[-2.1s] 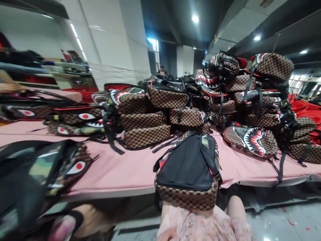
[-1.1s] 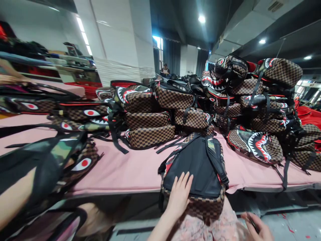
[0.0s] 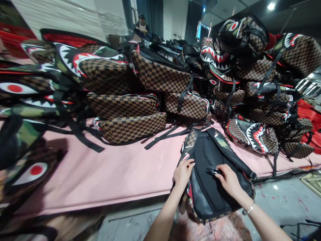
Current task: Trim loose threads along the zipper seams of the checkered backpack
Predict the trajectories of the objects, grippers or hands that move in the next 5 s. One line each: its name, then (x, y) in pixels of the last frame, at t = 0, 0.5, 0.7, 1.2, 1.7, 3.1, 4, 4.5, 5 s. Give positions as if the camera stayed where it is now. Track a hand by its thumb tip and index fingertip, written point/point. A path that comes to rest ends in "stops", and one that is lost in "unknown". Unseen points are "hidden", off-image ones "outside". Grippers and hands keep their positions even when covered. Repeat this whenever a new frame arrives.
checkered shark backpack with black back panel: (215, 173) (213, 173) (212, 172) (215, 174) (210, 164) (211, 179) (210, 176) stops
black thread snips with red ribbon: (213, 171) (202, 160) (199, 159) (204, 154) (197, 151) (203, 156) (203, 160) (201, 157) (195, 151)
left hand: (193, 163)/(194, 162) (189, 162)/(191, 162) (189, 162)/(192, 162) (180, 159)/(181, 158) (192, 154)/(191, 156) (195, 171)/(191, 170) (194, 167)/(194, 169) (194, 168)/(193, 170) (185, 171)/(182, 167)
right hand: (218, 173)/(217, 169) (204, 160)/(204, 160) (202, 158)/(201, 159) (204, 158)/(204, 157) (197, 152)/(196, 151) (203, 154)/(201, 158) (202, 161)/(202, 164) (199, 156)/(199, 158) (195, 152)/(194, 153)

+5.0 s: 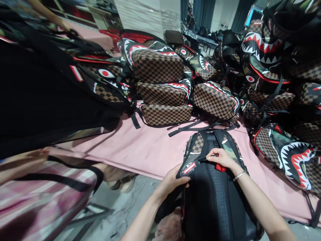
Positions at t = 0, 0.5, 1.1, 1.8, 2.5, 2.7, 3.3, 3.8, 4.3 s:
checkered shark backpack with black back panel: (217, 187) (214, 184) (216, 184) (218, 188) (214, 185) (214, 183) (214, 182) (214, 183) (215, 188)
black thread snips with red ribbon: (208, 157) (205, 154) (206, 153) (199, 160) (207, 152) (205, 152) (202, 153) (200, 155) (200, 160)
left hand: (192, 177)/(191, 170) (190, 176)/(190, 167) (191, 176)/(191, 168) (195, 177)/(194, 167) (189, 172)/(191, 168) (189, 171)/(191, 168) (188, 172)/(191, 169) (189, 172)/(191, 168) (195, 176)/(194, 168)
right hand: (207, 159)/(207, 159) (203, 157)/(202, 156) (204, 158)/(203, 156) (195, 166)/(196, 163) (206, 152)/(205, 150) (204, 154)/(203, 151) (201, 154)/(200, 153) (198, 157)/(198, 156) (198, 162)/(197, 160)

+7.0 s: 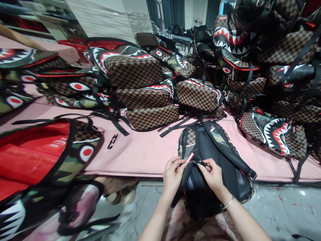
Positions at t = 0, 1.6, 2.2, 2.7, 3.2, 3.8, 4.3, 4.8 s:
checkered shark backpack with black back panel: (213, 169) (213, 170) (212, 170) (212, 170) (206, 170) (201, 180) (194, 172) (194, 171)
black thread snips with red ribbon: (202, 163) (200, 163) (204, 165) (257, 161) (233, 183) (205, 214) (236, 186) (230, 169)
left hand: (185, 164)/(185, 162) (186, 159)/(186, 161) (137, 205)/(136, 199) (176, 186)/(175, 183) (188, 180)/(181, 172) (190, 151)/(191, 146) (225, 162)/(224, 164) (221, 156)/(220, 159)
right hand: (201, 166)/(201, 165) (197, 164)/(197, 165) (209, 170)/(204, 176) (255, 165)/(252, 165) (236, 181)/(234, 178) (208, 216)/(205, 214) (241, 191)/(236, 187) (233, 172)/(231, 170)

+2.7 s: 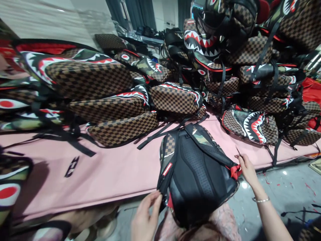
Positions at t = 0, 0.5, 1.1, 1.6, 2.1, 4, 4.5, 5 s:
checkered shark backpack with black back panel: (197, 174) (192, 175) (185, 187) (178, 180) (179, 178) (192, 143) (187, 138) (191, 139)
black thread snips with red ribbon: (239, 155) (220, 181) (193, 221) (224, 183) (216, 168) (255, 139) (211, 161) (214, 158)
left hand: (159, 201)/(159, 197) (174, 190)/(167, 183) (170, 159)/(172, 153) (211, 163)/(210, 164) (207, 157)/(206, 160) (152, 152)/(148, 146) (177, 150)/(174, 141) (197, 140)/(198, 142)
right hand: (237, 159)/(236, 160) (222, 178)/(220, 176) (196, 222)/(193, 222) (229, 187)/(223, 185) (219, 171)/(218, 169) (244, 135)/(245, 123) (204, 157)/(202, 148) (214, 164)/(209, 155)

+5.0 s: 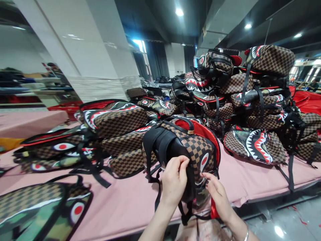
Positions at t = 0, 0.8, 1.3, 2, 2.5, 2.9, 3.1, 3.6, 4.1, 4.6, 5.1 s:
checkered shark backpack with black back panel: (182, 161) (181, 163) (180, 163) (183, 161) (181, 161) (181, 164) (177, 160) (177, 171) (181, 174) (184, 178) (185, 178)
black thread snips with red ribbon: (206, 178) (196, 173) (206, 170) (201, 147) (202, 148) (199, 165) (222, 142) (197, 158) (211, 160) (213, 162) (216, 163)
left hand: (186, 161)/(188, 164) (187, 166)/(186, 169) (181, 165)/(184, 167) (185, 133)/(184, 137) (182, 130)/(181, 136) (144, 137)/(148, 145) (158, 162)/(157, 171) (157, 174)/(155, 160) (162, 177)/(161, 166) (162, 176)/(163, 163) (171, 167)/(172, 173)
right hand: (205, 183)/(201, 176) (202, 173)/(199, 186) (208, 170)/(203, 181) (200, 148)/(202, 151) (198, 146)/(200, 149) (196, 168)/(201, 159) (215, 139)/(220, 140) (194, 162)/(192, 158) (208, 162)/(206, 158) (212, 164)/(208, 161) (212, 165)/(211, 164)

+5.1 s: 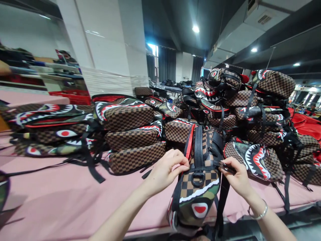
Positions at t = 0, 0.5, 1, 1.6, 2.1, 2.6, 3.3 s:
checkered shark backpack with black back panel: (198, 177) (198, 178) (199, 176) (198, 175) (191, 180) (203, 197) (202, 199)
black thread snips with red ribbon: (225, 167) (209, 166) (210, 159) (233, 190) (193, 198) (175, 222) (162, 235)
left hand: (188, 164)/(186, 171) (185, 165)/(187, 172) (173, 167)/(177, 179) (190, 204)/(179, 186) (184, 214)/(184, 211) unknown
right hand: (222, 168)/(221, 167) (210, 169)/(210, 171) (211, 160)/(212, 161) (227, 188)/(229, 174) (184, 201)/(187, 174) (173, 226)/(174, 214) (165, 236)/(167, 235)

